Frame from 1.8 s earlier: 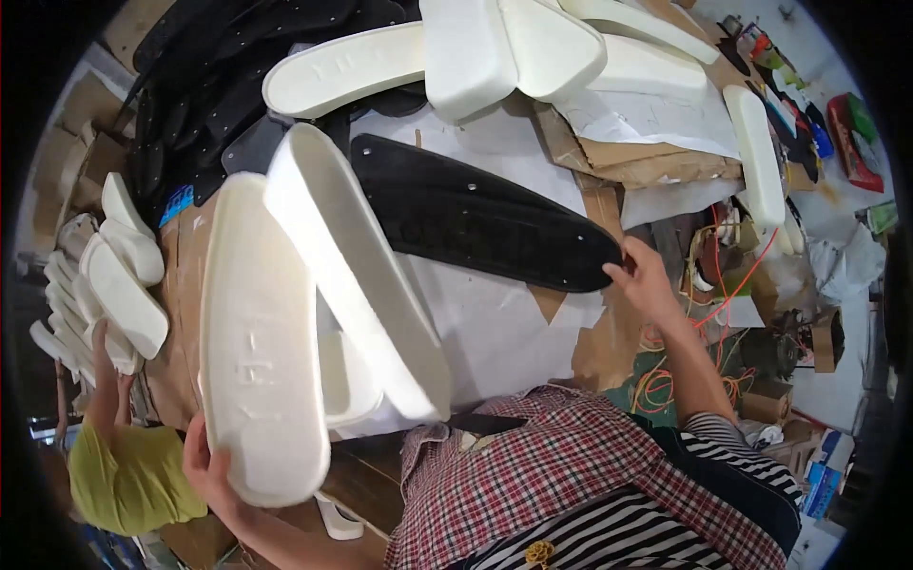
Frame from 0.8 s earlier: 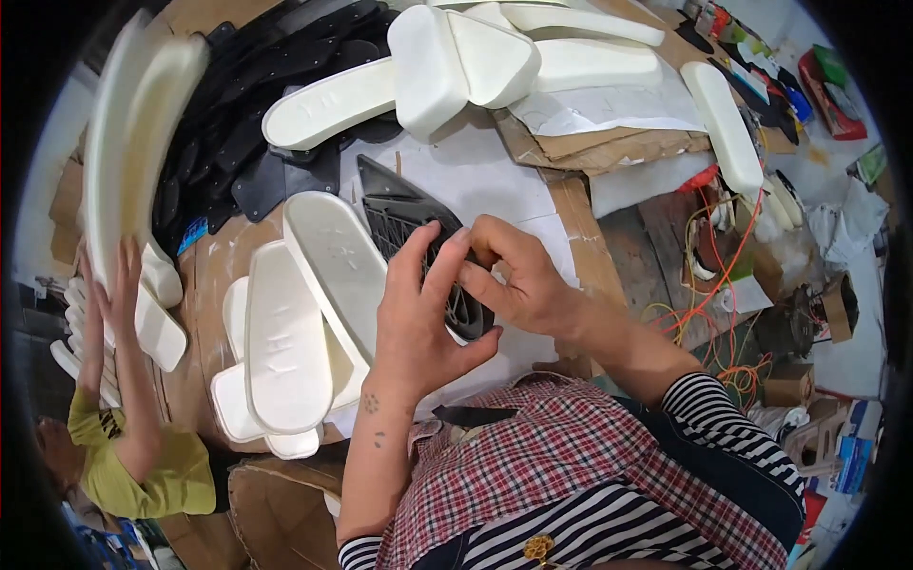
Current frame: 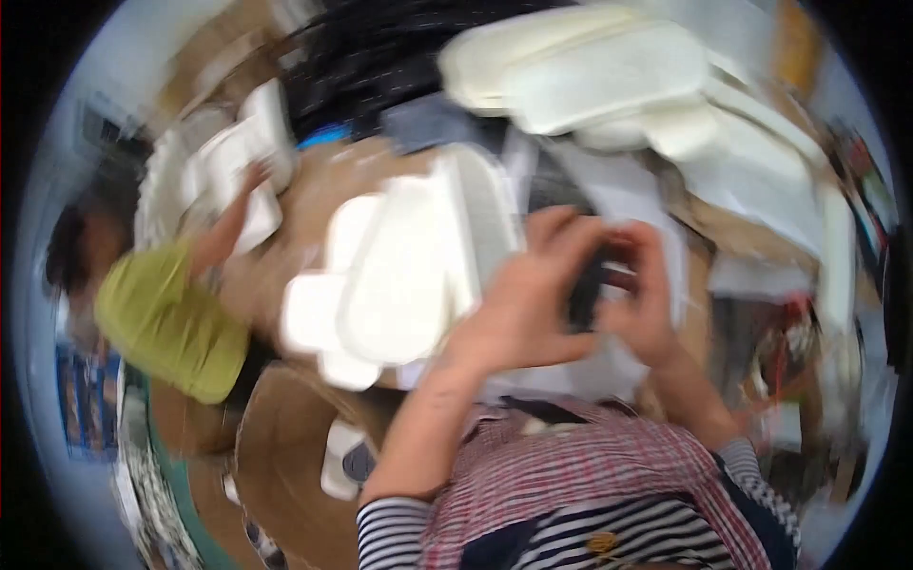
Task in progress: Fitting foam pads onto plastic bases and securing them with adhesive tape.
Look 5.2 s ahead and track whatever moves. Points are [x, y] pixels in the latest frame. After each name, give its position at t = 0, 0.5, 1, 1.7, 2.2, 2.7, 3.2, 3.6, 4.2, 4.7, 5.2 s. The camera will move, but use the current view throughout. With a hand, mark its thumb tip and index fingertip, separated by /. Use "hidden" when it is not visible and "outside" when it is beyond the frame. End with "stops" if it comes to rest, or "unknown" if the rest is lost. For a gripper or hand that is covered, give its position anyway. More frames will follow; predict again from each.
white foam pad: [481, 221] [481, 221] [481, 221] [485, 246] [467, 313] [436, 386] [411, 406] [411, 359] [511, 356] [513, 354] [516, 349]
black ribbed plastic base: [582, 249] [534, 216] [647, 190] [607, 272] [627, 300] [652, 206] [541, 277] [543, 359] [523, 346] [522, 344] [520, 338]
black ribbed plastic base: [573, 254] [523, 212] [537, 258] [569, 263] stops
left hand: [581, 332]/[599, 230] [582, 311]/[554, 224] [559, 333]/[552, 248] [482, 346]/[443, 318] [307, 418]/[294, 372] [321, 379]/[321, 361] [301, 385]/[324, 357] [383, 321]/[412, 311] [397, 314]/[423, 306] stops
right hand: [595, 305]/[608, 225] [641, 196]/[631, 151] [720, 199]/[718, 178] [663, 353]/[654, 328] [637, 287]/[646, 267] [718, 235]/[719, 239] [648, 239]/[655, 251] [605, 286]/[616, 290] [579, 288]/[593, 294] stops

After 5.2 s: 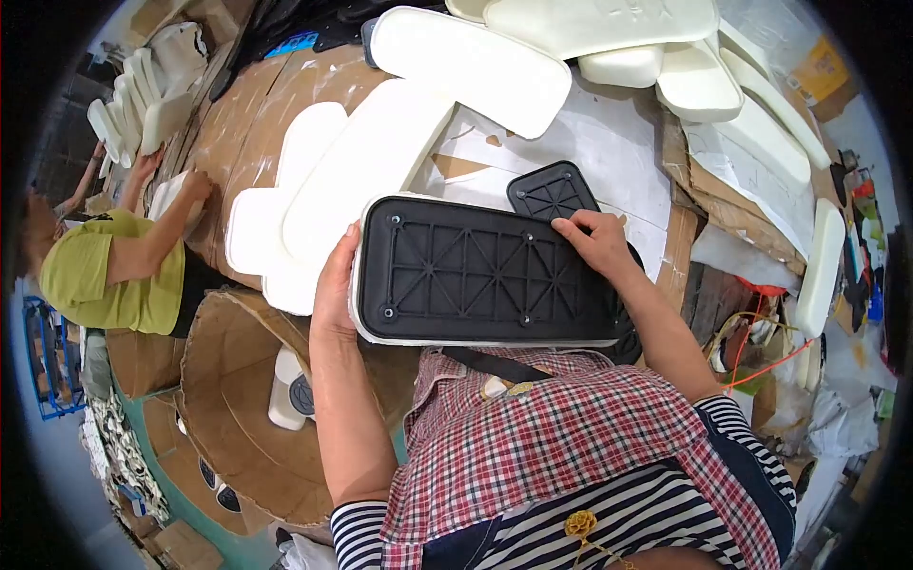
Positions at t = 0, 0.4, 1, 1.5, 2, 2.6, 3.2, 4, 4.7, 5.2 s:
white foam pad: [482, 282] [488, 270] [488, 270] [491, 274] [488, 280] [497, 301] [529, 286] [608, 253] [596, 236] [603, 241]
black ribbed plastic base: [489, 271] [494, 255] [494, 255] [495, 266] [493, 272] [498, 294] [526, 279] [602, 249] [596, 236] [603, 241]
left hand: [353, 227]/[384, 224] [352, 248]/[370, 222] [353, 259]/[366, 229] [384, 301]/[366, 241] [371, 326]/[362, 259] [383, 325]/[369, 285] [401, 361]/[406, 331] [613, 273]/[617, 135] [615, 270]/[623, 142] [621, 270]/[628, 144]
right hand: [556, 223]/[570, 234] [562, 211]/[576, 224] [560, 211]/[574, 225] [556, 219]/[570, 225] [551, 212]/[567, 220] [589, 223]/[596, 211] [640, 256]/[634, 226] [656, 224]/[655, 180] [655, 190]/[644, 163] [657, 203]/[650, 167]

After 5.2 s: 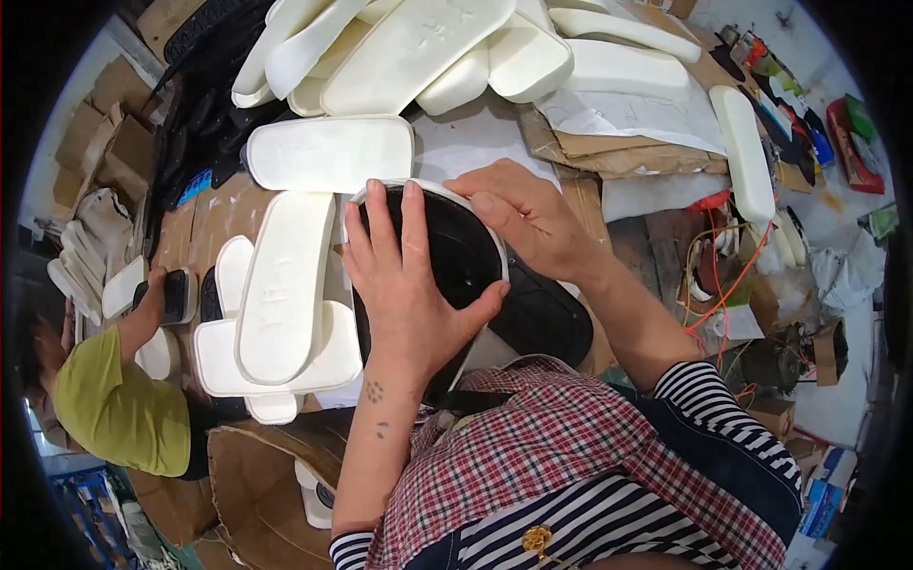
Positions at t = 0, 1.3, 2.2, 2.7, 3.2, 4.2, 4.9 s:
white foam pad: [442, 274] [261, 473] hidden hidden hidden hidden hidden
white foam pad: [330, 152] [330, 152] [432, 318] [271, 311] [320, 333] [326, 345] [321, 343]
black ribbed plastic base: [442, 274] [263, 482] hidden hidden hidden hidden hidden
black ribbed plastic base: [539, 311] [539, 311] [539, 311] [493, 283] [459, 276] [325, 331] [322, 331]
left hand: [486, 285]/[415, 186] [224, 543]/[219, 515] [355, 353]/[320, 273] [238, 364]/[233, 345] [293, 375]/[266, 371] [206, 371]/[210, 344] [207, 372]/[212, 343]
right hand: [474, 215]/[458, 187] [445, 184]/[447, 177] [558, 251]/[512, 210] [527, 288]/[532, 260] [503, 255]/[511, 255] [342, 277]/[368, 292] [340, 280]/[367, 291]

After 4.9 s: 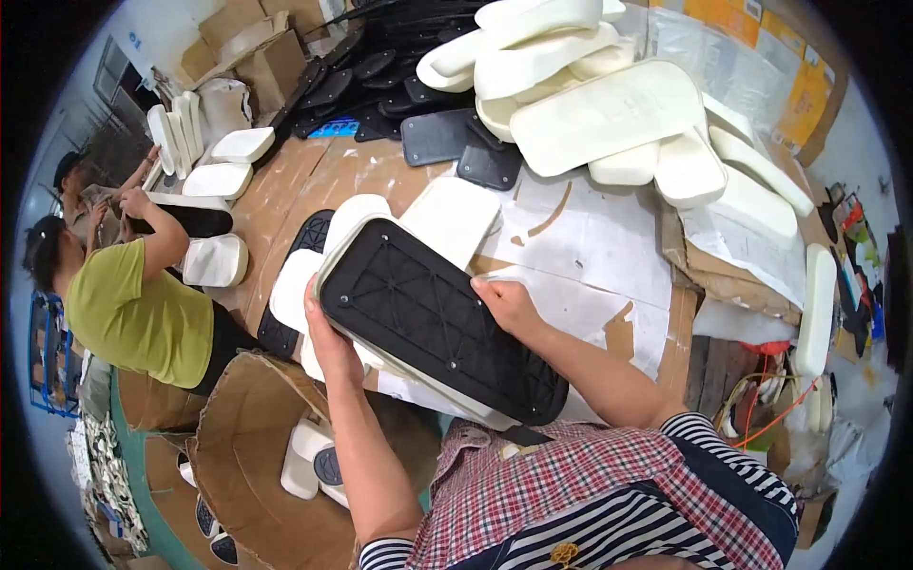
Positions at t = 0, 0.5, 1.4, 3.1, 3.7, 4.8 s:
white foam pad: [421, 331] [424, 328] [433, 319] [404, 330] [410, 327] [308, 458]
black ribbed plastic base: [442, 321] [437, 316] [438, 312] [404, 330] [410, 327] [310, 455]
left hand: [304, 301]/[319, 277] [305, 299]/[319, 274] [353, 311]/[323, 291] [291, 394]/[296, 376] [352, 383]/[358, 362] [313, 376]/[318, 370]
right hand: [474, 283]/[488, 304] [471, 278]/[485, 299] [473, 277]/[489, 294] [597, 301]/[565, 272] [582, 290]/[560, 289] [498, 194]/[496, 190]

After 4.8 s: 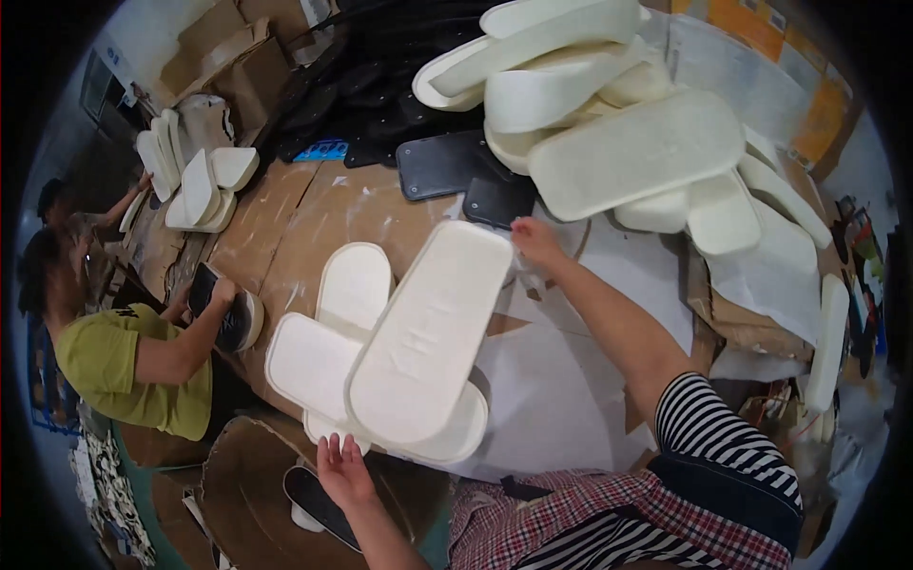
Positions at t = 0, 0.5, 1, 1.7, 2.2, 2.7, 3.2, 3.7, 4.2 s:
white foam pad: [428, 332] [428, 332] [429, 334] [486, 426] [511, 426] [404, 405] [395, 403] [407, 405] [501, 429]
black ribbed plastic base: [499, 199] [509, 186] [591, 255] [668, 430] [615, 386] [599, 397] [653, 271] [549, 434] [515, 433]
left hand: [318, 448]/[322, 438] [332, 457]/[337, 449] [348, 438]/[352, 426] [363, 495]/[350, 464] [524, 404]/[502, 369] [327, 409]/[325, 379] [319, 452]/[323, 429] [406, 454]/[379, 443] [387, 440]/[382, 424]
right hand: [510, 235]/[507, 228] [478, 219]/[483, 212] [599, 322]/[593, 310] [634, 341]/[625, 334] [644, 393]/[650, 390] [627, 388]/[629, 388] [717, 309]/[712, 302] [594, 383]/[597, 382] [550, 377]/[559, 378]

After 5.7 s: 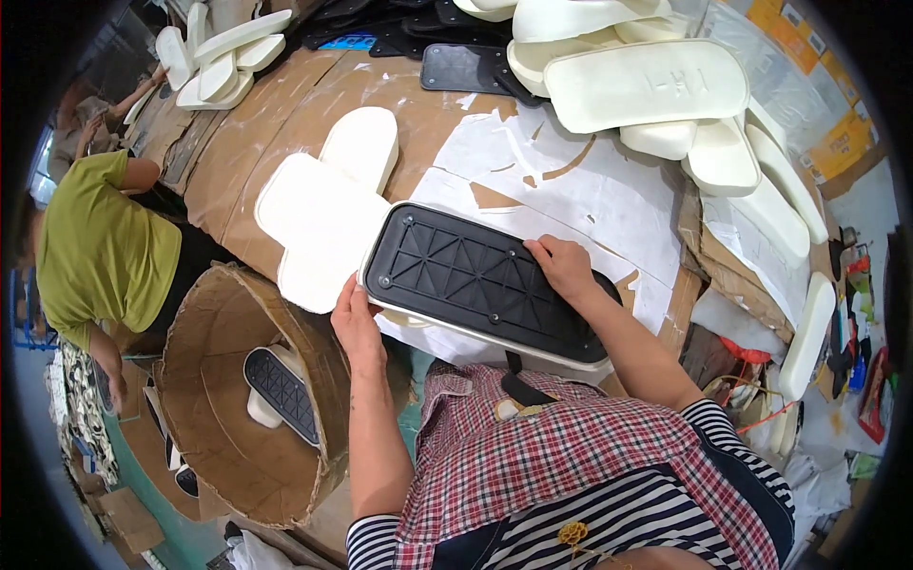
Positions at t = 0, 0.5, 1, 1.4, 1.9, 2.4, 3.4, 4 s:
white foam pad: [482, 296] [485, 317] [488, 315] [497, 307] [498, 300] [497, 301] [490, 306] [486, 313]
black ribbed plastic base: [488, 285] [487, 311] [491, 309] [501, 303] [502, 296] [500, 295] [493, 301] [488, 307]
left hand: [361, 285]/[361, 271] [359, 315]/[352, 296] [545, 317]/[560, 282] [571, 364]/[590, 320] [575, 361]/[577, 345] [575, 359]/[569, 340] [564, 366]/[561, 349] [457, 358]/[443, 376]
right hand: [529, 244]/[542, 256] [607, 266]/[611, 258] [595, 349]/[587, 332] [596, 339]/[588, 324] [591, 333]/[585, 317] [587, 329]/[579, 318] [583, 335]/[577, 322] [584, 300]/[567, 302]

